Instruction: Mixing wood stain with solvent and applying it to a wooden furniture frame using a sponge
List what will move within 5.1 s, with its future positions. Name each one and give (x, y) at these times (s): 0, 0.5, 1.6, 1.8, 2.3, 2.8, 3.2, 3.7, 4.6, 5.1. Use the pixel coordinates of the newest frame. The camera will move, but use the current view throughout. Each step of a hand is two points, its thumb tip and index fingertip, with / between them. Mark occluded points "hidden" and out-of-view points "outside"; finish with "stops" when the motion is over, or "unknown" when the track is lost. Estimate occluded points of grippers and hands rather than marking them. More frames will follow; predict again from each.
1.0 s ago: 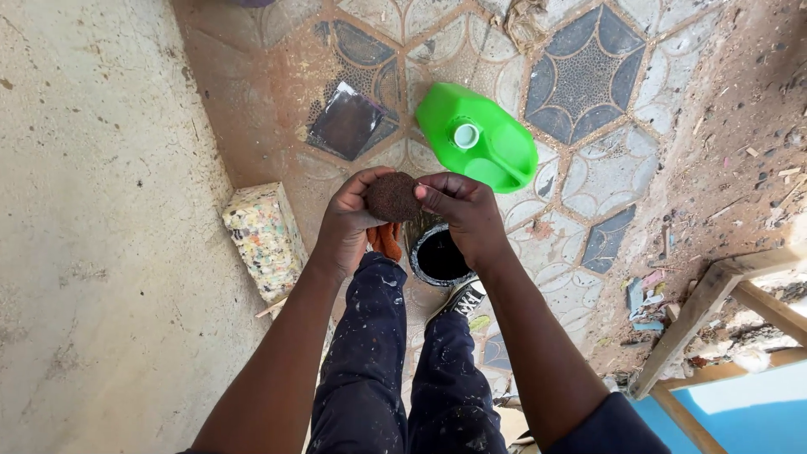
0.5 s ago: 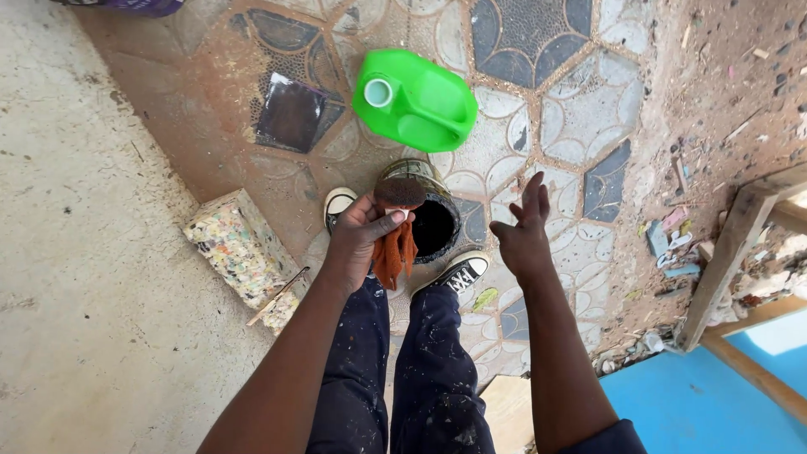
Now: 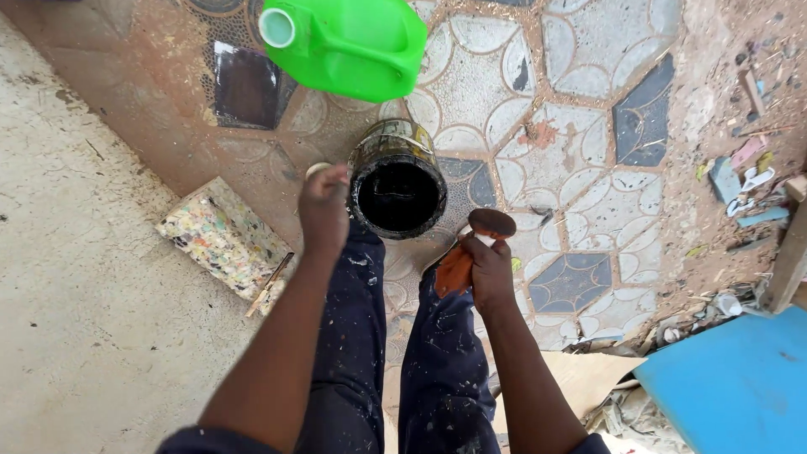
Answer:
orange cloth-wrapped sponge applicator: (479, 243) (452, 246) outside outside outside outside outside outside outside outside
yellow can of dark stain with white handle: (397, 180) (396, 186) outside outside outside outside outside outside outside outside
left hand: (350, 185)/(352, 168) (345, 180)/(345, 164) (761, 357)/(750, 277) outside outside outside outside outside outside outside
right hand: (463, 236)/(467, 237) (447, 224)/(450, 211) outside outside outside outside outside outside outside outside

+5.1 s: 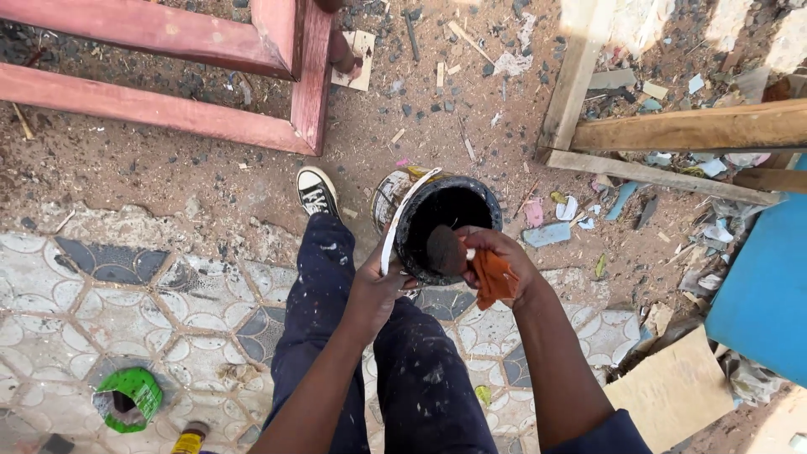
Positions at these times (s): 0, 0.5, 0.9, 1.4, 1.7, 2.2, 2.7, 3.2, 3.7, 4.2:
orange cloth-wrapped sponge applicator: (470, 261) (425, 168) (439, 147) (505, 126) (475, 110) (452, 95) (448, 97) (457, 108) (455, 112) (452, 104)
yellow can of dark stain with white handle: (439, 226) (402, 150) (406, 123) (464, 86) (456, 89) stops
left hand: (404, 273)/(391, 229) (367, 179)/(362, 151) (379, 163)/(367, 134) (444, 129)/(427, 106) (404, 128)/(389, 133) (407, 160)/(411, 165) (407, 162)/(413, 167) (407, 156)/(414, 158) (408, 158)/(415, 160) (389, 147)/(395, 149)
right hand: (467, 243)/(454, 237) (422, 159)/(426, 154) (434, 134)/(436, 130) (495, 119)/(500, 114) (469, 110)/(471, 99) (458, 93)/(451, 98) (458, 90)/(453, 92) (457, 101)/(454, 103) (451, 102)/(448, 106) (449, 95)/(449, 100)

